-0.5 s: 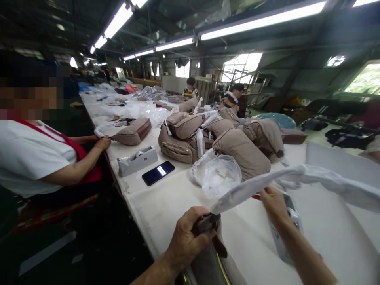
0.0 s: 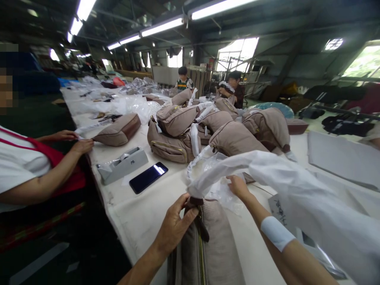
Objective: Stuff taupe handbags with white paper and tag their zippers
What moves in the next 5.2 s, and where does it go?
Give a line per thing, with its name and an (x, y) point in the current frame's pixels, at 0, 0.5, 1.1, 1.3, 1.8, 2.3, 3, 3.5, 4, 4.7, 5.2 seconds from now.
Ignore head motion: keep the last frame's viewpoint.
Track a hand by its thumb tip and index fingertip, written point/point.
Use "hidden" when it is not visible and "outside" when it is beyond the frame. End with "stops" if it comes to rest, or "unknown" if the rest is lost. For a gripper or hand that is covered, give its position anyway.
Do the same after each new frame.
taupe handbag: (205, 247) (210, 251) outside outside outside outside outside (287, 284) outside outside outside
small white paper wrap: hidden hidden (254, 276) (260, 282) (249, 262) (253, 252) (274, 239) (277, 234) (283, 268) (281, 257) (283, 266)
left hand: (197, 206)/(199, 200) (213, 208)/(214, 200) (250, 269)/(255, 274) (257, 277)/(265, 283) (248, 260)/(244, 264) (251, 246)/(243, 246) (271, 231)/(267, 232) (281, 232)/(278, 235) (285, 262)/(284, 269) (283, 261)/(288, 275) (290, 269)/(292, 265)

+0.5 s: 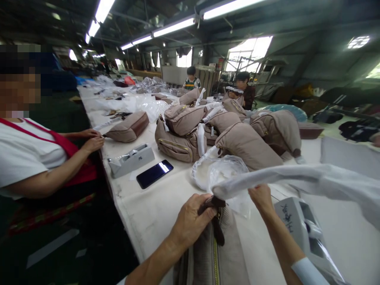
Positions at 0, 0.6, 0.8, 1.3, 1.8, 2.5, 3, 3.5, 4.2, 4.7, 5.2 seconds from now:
taupe handbag: (213, 249) outside outside outside outside outside outside outside outside outside outside
small white paper wrap: hidden (257, 278) outside (252, 264) (257, 255) (279, 245) (283, 240) (288, 274) (287, 263) (288, 273) (288, 274)
left hand: (218, 208)/(218, 200) (253, 271)/(258, 277) (260, 280)/outside (251, 262)/(247, 266) (255, 248)/(246, 249) (277, 236)/(272, 237) (288, 238)/(284, 241) (290, 269)/(289, 275) (289, 267)/(293, 282) (295, 276)/(298, 273) (293, 274)/(298, 280)
right hand: (249, 180)/(249, 188) (268, 264)/(260, 259) (263, 252)/(258, 257) (279, 252)/(266, 232) (300, 256)/(280, 242) (303, 251)/(284, 227) (314, 238)/(310, 230) outside/(332, 280) (306, 270)/(292, 258) (315, 273)/outside outside/(303, 273)

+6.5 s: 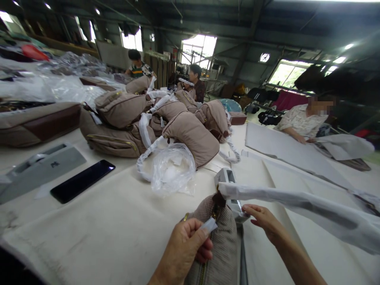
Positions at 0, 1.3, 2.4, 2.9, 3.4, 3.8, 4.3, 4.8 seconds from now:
taupe handbag: (217, 249) (214, 256) (206, 255) (201, 258) (198, 260) (197, 258) (207, 256) (212, 266)
small white paper wrap: (209, 226) (205, 229) (203, 231) (212, 249) (207, 241) (200, 245) (204, 245) (209, 244)
left hand: (211, 225)/(207, 237) (210, 228)/(207, 240) (211, 230)/(211, 241) (216, 239)/(216, 252) (213, 243)/(214, 258) (214, 237)/(213, 251) (211, 237)/(215, 245) (211, 228)/(220, 239)
right hand: (244, 205)/(242, 209) (245, 230)/(250, 240) (210, 229)/(220, 243) (213, 235)/(211, 237) (220, 236)/(213, 224) (214, 234)/(221, 248) (226, 248)/(213, 238) (238, 246)/(236, 228)

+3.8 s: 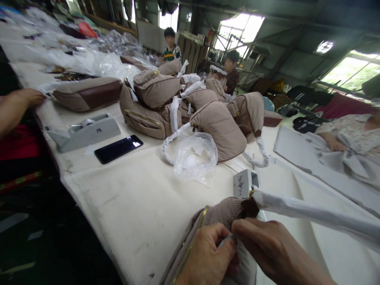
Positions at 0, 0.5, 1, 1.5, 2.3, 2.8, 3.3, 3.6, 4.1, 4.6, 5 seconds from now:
taupe handbag: (217, 249) (227, 252) (230, 262) (230, 271) (172, 251) (147, 247) (159, 276) (153, 257) (162, 215) (176, 211) (178, 231)
small white paper wrap: (227, 240) (228, 241) (235, 243) (236, 245) (185, 221) (185, 221) (185, 221) (185, 221) (185, 221) hidden hidden
left hand: (240, 237)/(234, 249) (233, 235)/(236, 244) (236, 227)/(241, 240) (220, 228)/(219, 218) (140, 200)/(151, 193) (130, 202)/(124, 213) (159, 197)/(152, 208) (156, 196)/(147, 208) (163, 196)/(159, 209) (180, 192)/(182, 197) (179, 191)/(182, 202)
right hand: (239, 234)/(244, 250) (250, 251)/(235, 236) (260, 253)/(261, 235) (249, 212)/(254, 222) (208, 187)/(198, 185) (189, 205)/(182, 199) outside/(200, 259) outside/(150, 236) (197, 160)/(195, 162) (200, 155)/(202, 158) (185, 194)/(188, 199)

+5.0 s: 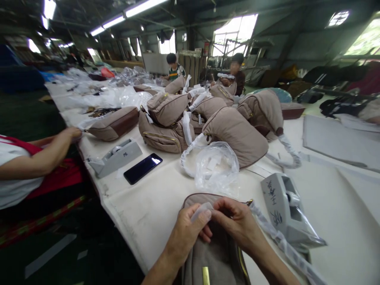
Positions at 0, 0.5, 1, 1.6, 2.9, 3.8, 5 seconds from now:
taupe handbag: (214, 253) (212, 262) (213, 263) (212, 263) (214, 262) (215, 261) (217, 267)
small white paper wrap: (202, 211) (191, 216) (195, 218) (205, 213) (201, 211) (202, 210) (200, 216)
left hand: (207, 209)/(211, 219) (198, 220)/(195, 224) (199, 220)/(194, 226) (211, 212)/(209, 216) (206, 209)/(203, 212) (203, 212)/(202, 214) (201, 208)/(202, 212)
right hand: (213, 211)/(217, 216) (212, 216)/(208, 212) (213, 216)/(209, 213) (220, 211)/(214, 197) (211, 213)/(209, 212) (211, 217)/(205, 201) (213, 223)/(208, 224)

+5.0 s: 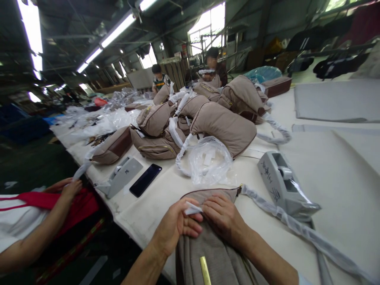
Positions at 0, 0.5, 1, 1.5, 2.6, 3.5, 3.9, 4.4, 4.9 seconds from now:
taupe handbag: (213, 249) (214, 250) (214, 236) (213, 238) (207, 250) (209, 255) (205, 250) (198, 233) (197, 234)
small white paper wrap: (192, 209) (198, 216) (200, 214) (200, 213) (198, 214) (198, 220) (198, 226) (201, 218) (200, 221)
left hand: (191, 202)/(196, 206) (205, 214)/(196, 222) (205, 214)/(195, 224) (205, 215)/(195, 223) (200, 214)/(198, 223) (200, 222)/(199, 234) (198, 228)/(199, 238) (195, 231)/(202, 226) (195, 231)/(202, 226)

